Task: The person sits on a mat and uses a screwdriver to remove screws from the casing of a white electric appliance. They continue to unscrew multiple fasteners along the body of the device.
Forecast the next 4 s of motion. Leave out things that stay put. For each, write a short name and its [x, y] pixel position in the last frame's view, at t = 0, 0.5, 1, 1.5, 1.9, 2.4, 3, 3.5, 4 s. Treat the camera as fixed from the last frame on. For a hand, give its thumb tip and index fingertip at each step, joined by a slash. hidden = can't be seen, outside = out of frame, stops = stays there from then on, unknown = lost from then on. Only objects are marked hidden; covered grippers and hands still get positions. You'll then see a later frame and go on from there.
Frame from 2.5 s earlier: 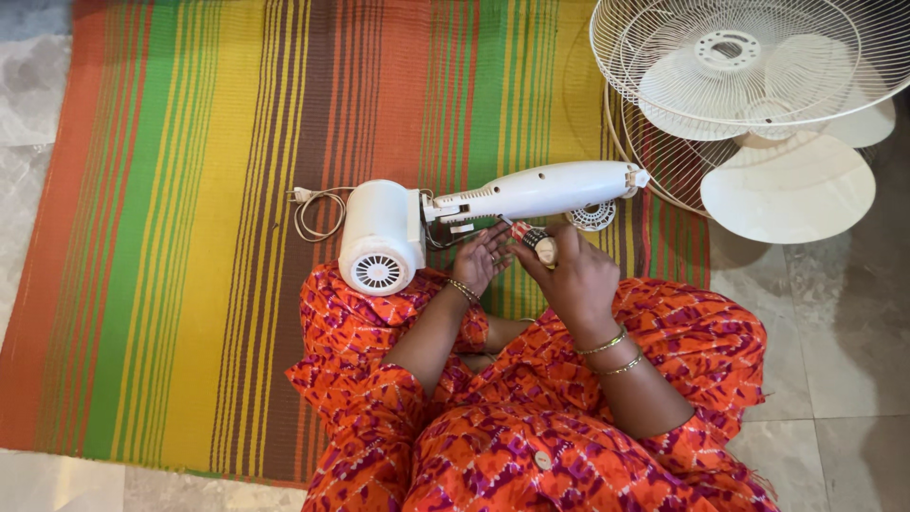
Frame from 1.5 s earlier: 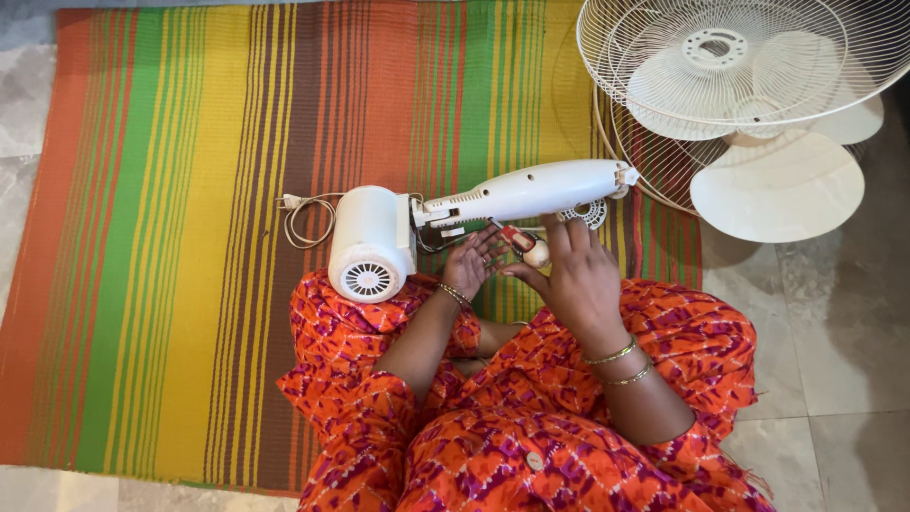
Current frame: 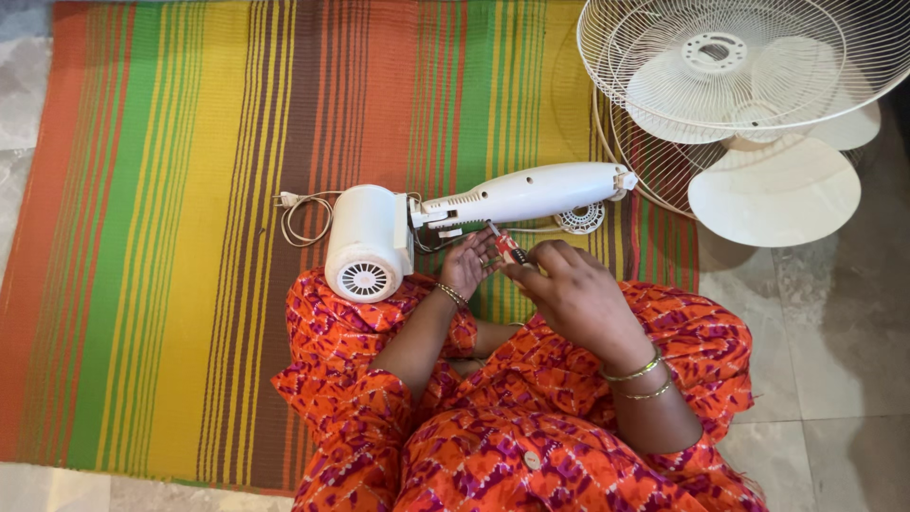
left hand: [472, 236]/[493, 229] [470, 235]/[493, 229] [474, 238]/[495, 229] [506, 270]/[496, 239] [517, 247]/[517, 234] [517, 267]/[522, 238] [509, 257]/[517, 232] stops
right hand: [532, 286]/[511, 266] [520, 286]/[513, 276] [489, 279]/[502, 263] [506, 282]/[524, 286] [512, 290]/[508, 280] [508, 268]/[519, 278] [512, 267]/[514, 264] [503, 263]/[547, 220] [520, 275]/[525, 246]

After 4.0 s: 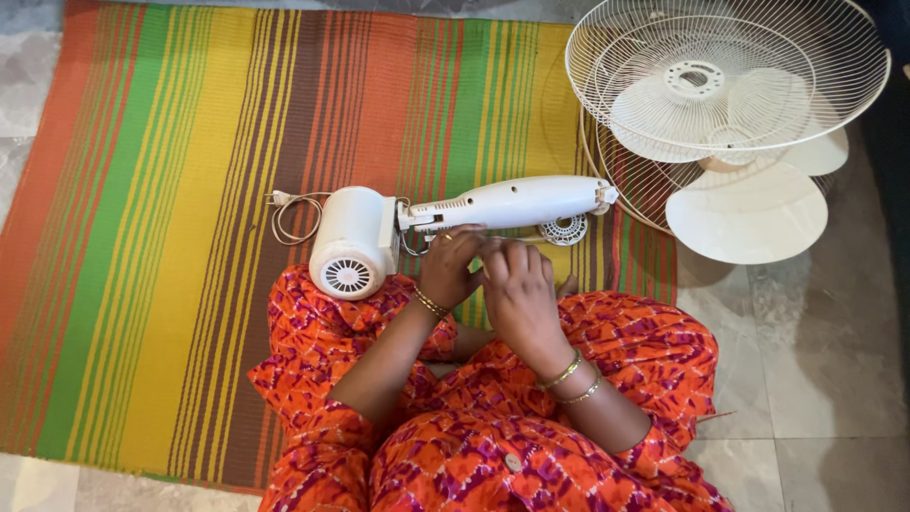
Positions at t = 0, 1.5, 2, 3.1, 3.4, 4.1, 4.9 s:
red and white handled screwdriver: hidden [478, 228] [466, 232] [480, 241] [465, 241] [465, 251] [464, 250]
left hand: [485, 261]/[488, 243] [460, 254]/[462, 234] stops
right hand: [486, 276]/[490, 247] [493, 256]/[507, 238] [477, 261]/[481, 251] [486, 268]/[531, 230] [479, 274]/[479, 245] [489, 282]/[481, 256] [495, 282]/[474, 259]

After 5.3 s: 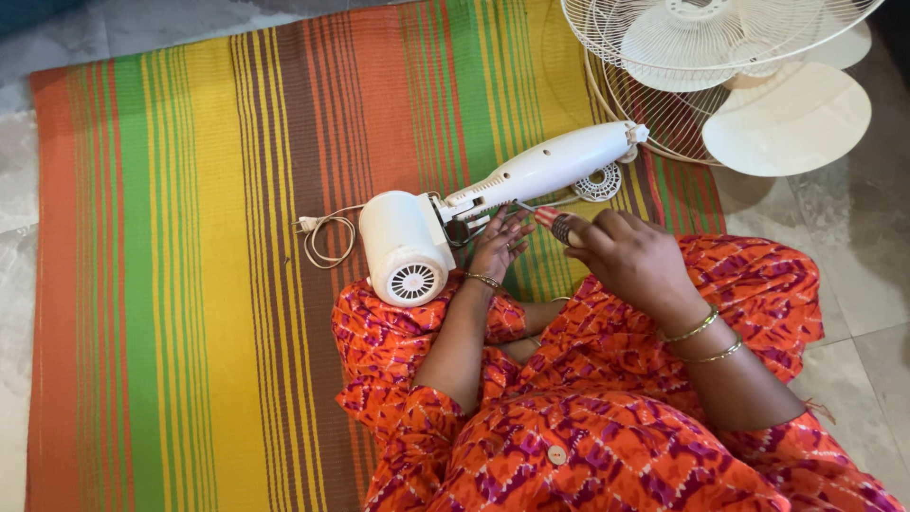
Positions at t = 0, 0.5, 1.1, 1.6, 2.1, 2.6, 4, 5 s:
red and white handled screwdriver: [550, 219] [550, 219] [549, 220] [549, 219] [552, 232] [553, 222] [582, 200] [555, 205]
right hand: [567, 250]/[571, 224] [565, 250]/[585, 223] [582, 261]/[557, 237] [574, 269]/[559, 225] [553, 273]/[577, 215] [563, 268]/[561, 226] [600, 217]/[603, 213] [568, 226]/[568, 217]

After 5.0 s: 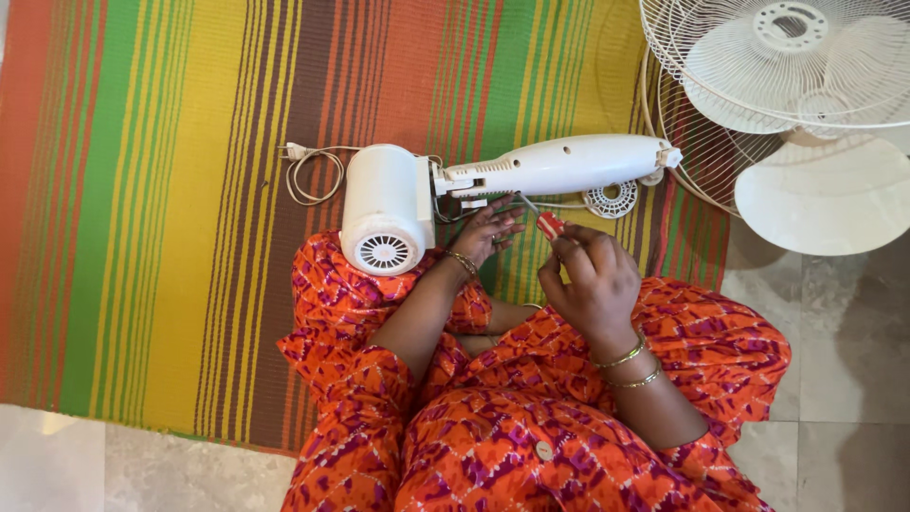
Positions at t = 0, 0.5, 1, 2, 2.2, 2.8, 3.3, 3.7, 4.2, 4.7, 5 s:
red and white handled screwdriver: [550, 225] [544, 223] [541, 212] [558, 215] [570, 212] [550, 212] [563, 206] [558, 211] [571, 218] stops
left hand: [512, 222]/[513, 198] [513, 223]/[514, 197] [513, 225]/[514, 194] [512, 221]/[514, 198] [510, 222]/[512, 199] [531, 224]/[528, 206] [537, 201]/[556, 195] [547, 243]/[540, 203] [559, 231]/[569, 201] [550, 232]/[553, 197] [512, 247]/[513, 210]
right hand: [557, 250]/[559, 242] [552, 252]/[553, 243] [543, 234]/[552, 221] [559, 245]/[566, 221] [564, 235]/[605, 203] [570, 261]/[566, 258] [566, 231]/[604, 211] [592, 242]/[575, 236] [584, 248]/[591, 227] [579, 243]/[592, 226] [551, 243]/[602, 208]

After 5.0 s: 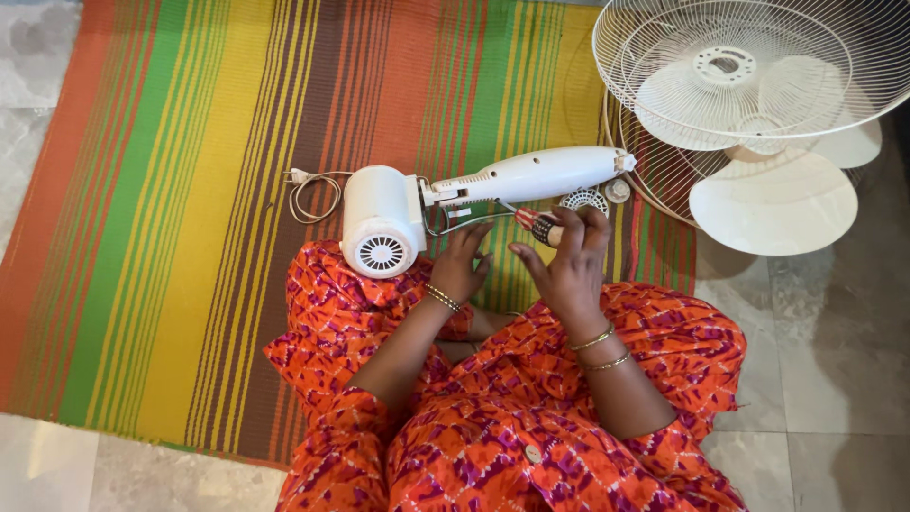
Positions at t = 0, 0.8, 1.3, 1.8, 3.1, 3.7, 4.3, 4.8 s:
red and white handled screwdriver: [530, 220] [516, 219] [515, 213] [513, 213] [515, 214] [560, 201] [604, 161] [616, 163]
left hand: [491, 258]/[490, 223] [478, 248]/[479, 204] [487, 226]/[490, 177] [481, 215]/[477, 176] [480, 212]/[478, 175] [482, 211]/[480, 174] [514, 186]/[503, 140] [506, 168]/[493, 134]
right hand: [517, 243]/[558, 209] [518, 238]/[528, 222] [496, 242]/[545, 198] [528, 245]/[518, 238] [514, 233]/[527, 210] [587, 215]/[574, 207] [665, 168]/[671, 156] [672, 169]/[679, 155]

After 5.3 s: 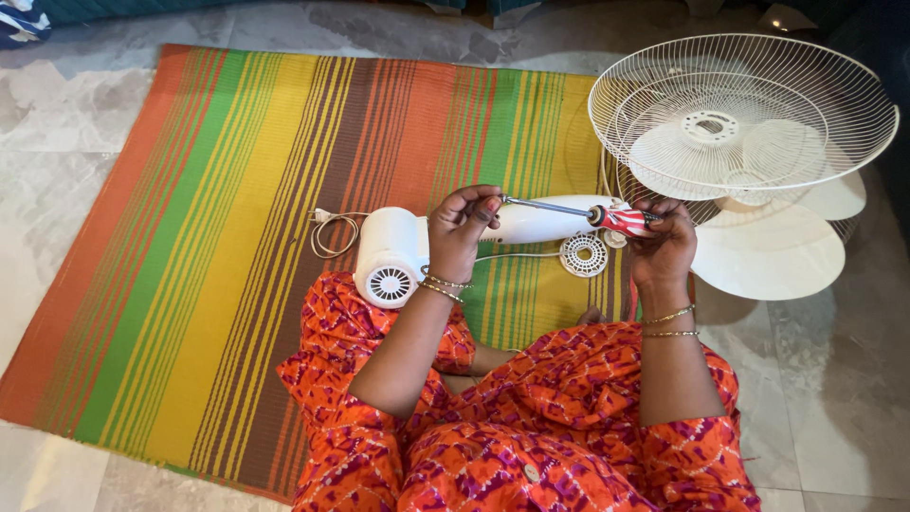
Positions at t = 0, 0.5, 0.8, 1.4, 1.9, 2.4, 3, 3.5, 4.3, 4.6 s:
red and white handled screwdriver: [607, 218] [607, 215] [606, 218] [605, 222] [606, 222] [601, 221] [590, 223] [569, 222] [560, 232] [563, 244]
left hand: [495, 203]/[496, 191] [496, 205]/[494, 192] [499, 209]/[493, 193] [499, 215]/[492, 198] [508, 226]/[503, 209] [531, 238]/[526, 222] [534, 293]/[534, 276] [535, 276]/[537, 274] [277, 235]/[269, 230] [296, 246]/[287, 240]
right hand: [659, 223]/[663, 209] [659, 221]/[663, 208] [657, 223]/[661, 210] [656, 225]/[660, 212] [655, 226]/[659, 213] [649, 223]/[654, 211] [642, 224]/[646, 216] [622, 222]/[624, 215] [593, 236]/[596, 236] [599, 248]/[600, 250]

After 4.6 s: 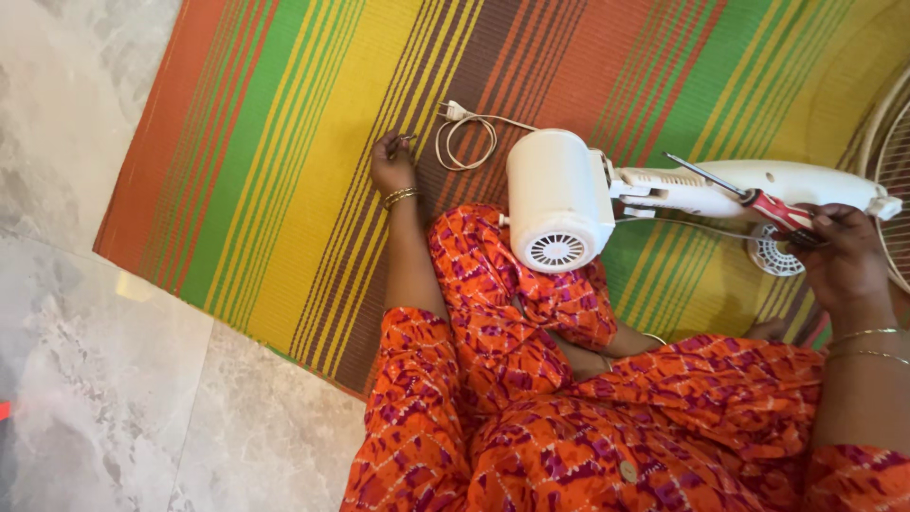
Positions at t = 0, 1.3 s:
red and white handled screwdriver: [762, 203] [830, 152]
left hand: [403, 143]/[393, 134] [567, 213]/[517, 162]
right hand: [821, 222]/[822, 225] [879, 186]/[879, 183]

